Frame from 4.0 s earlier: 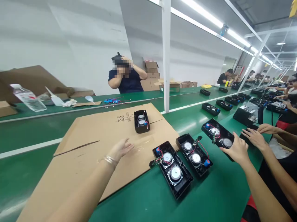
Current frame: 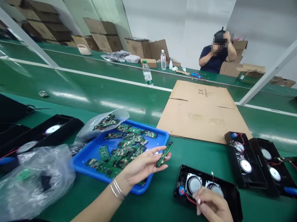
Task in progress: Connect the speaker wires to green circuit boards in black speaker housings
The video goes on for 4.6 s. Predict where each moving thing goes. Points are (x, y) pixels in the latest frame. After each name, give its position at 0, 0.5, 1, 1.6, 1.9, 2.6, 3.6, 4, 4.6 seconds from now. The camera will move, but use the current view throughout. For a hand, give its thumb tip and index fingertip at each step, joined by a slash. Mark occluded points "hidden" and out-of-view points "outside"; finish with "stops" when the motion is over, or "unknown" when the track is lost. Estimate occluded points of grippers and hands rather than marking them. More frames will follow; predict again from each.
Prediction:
green circuit board: (165, 154) (167, 178) (175, 201) (180, 205) (180, 205) (176, 201) (193, 189) (193, 190) (193, 195)
left hand: (163, 159)/(165, 149) (165, 175)/(171, 179) (176, 213)/(179, 194) (181, 211)/(184, 196) (183, 212)/(185, 196) (182, 211)/(182, 194) (195, 195)/(196, 181) (195, 195)/(195, 185) (196, 198)/(197, 189)
right hand: (201, 207)/(195, 206) (190, 196)/(187, 204) (185, 200)/(181, 204) (188, 199)/(187, 208) (190, 200)/(189, 209) (185, 199)/(182, 201) (206, 192)/(203, 195) (205, 193)/(203, 202) (205, 193)/(204, 203)

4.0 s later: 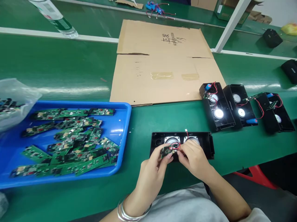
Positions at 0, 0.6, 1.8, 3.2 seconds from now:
green circuit board: (167, 151) (167, 154) (170, 148) (173, 148)
left hand: (169, 154)/(170, 146) (171, 156)/(173, 148) (173, 152)/(166, 146) (175, 152)/(173, 146)

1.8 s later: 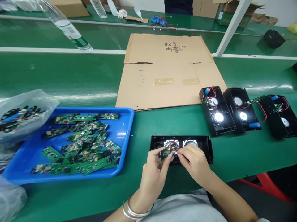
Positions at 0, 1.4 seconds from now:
left hand: (170, 156)/(164, 150) (172, 156)/(170, 150)

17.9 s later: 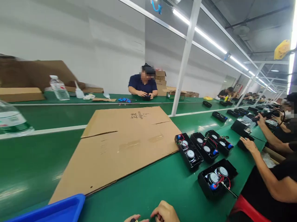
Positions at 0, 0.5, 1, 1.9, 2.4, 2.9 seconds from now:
green circuit board: hidden hidden outside (142, 204) hidden hidden
green circuit board: hidden hidden hidden outside outside (4, 183)

